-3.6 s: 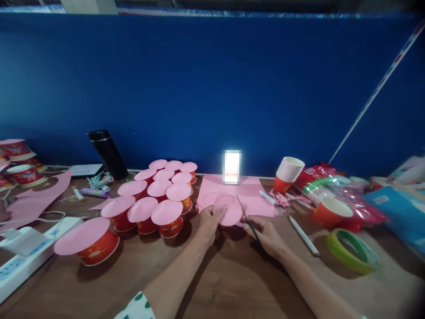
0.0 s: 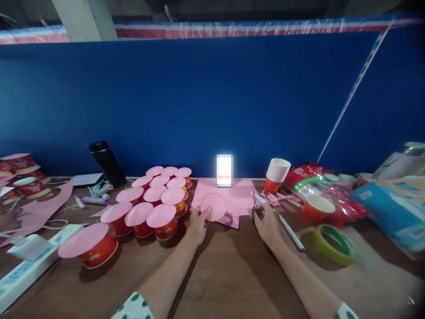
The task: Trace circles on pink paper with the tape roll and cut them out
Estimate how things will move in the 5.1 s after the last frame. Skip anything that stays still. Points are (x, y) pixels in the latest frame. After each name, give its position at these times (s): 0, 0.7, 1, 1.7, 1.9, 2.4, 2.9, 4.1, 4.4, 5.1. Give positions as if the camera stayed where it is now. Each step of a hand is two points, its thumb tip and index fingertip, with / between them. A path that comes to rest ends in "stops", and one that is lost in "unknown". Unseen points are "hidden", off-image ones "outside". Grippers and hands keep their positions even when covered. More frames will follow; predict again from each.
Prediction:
black-handled scissors: (254, 206) (249, 203) (248, 206) (247, 204) (244, 208) (241, 207) (240, 207) (248, 202) (243, 203) (240, 207)
left hand: (213, 207)/(211, 204) (213, 209)/(211, 206) (215, 207)/(213, 203) (210, 205)/(207, 205) (211, 206)/(207, 205) (210, 205)/(208, 205) (214, 206)/(215, 207) (216, 208)/(218, 207) (217, 207)/(217, 207) (220, 210)/(220, 210)
right hand: (251, 209)/(255, 209) (247, 212)/(247, 206) (251, 209)/(245, 204) (244, 213)/(244, 205) (243, 215)/(243, 207) (241, 216)/(240, 208) (240, 217)/(239, 209) (241, 205)/(245, 199) (235, 206)/(239, 201) (230, 216)/(236, 204)

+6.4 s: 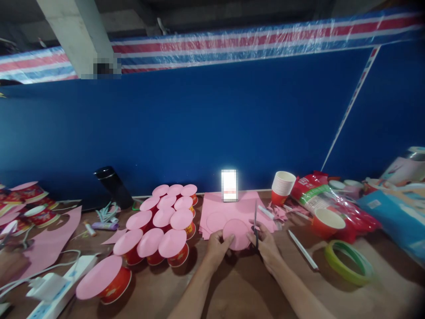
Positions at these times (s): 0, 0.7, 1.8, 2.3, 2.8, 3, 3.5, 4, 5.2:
black-handled scissors: (256, 226) (255, 227) (246, 234) (243, 235) stops
pink paper with traced circles: (232, 231) (232, 230) (223, 224) stops
left hand: (236, 236)/(233, 239) (234, 235)/(232, 239) (223, 225)/(222, 228) (225, 227)/(224, 228) stops
right hand: (245, 235)/(249, 220) (247, 232)/(250, 221) (241, 241)/(241, 229) (240, 243)/(236, 233) stops

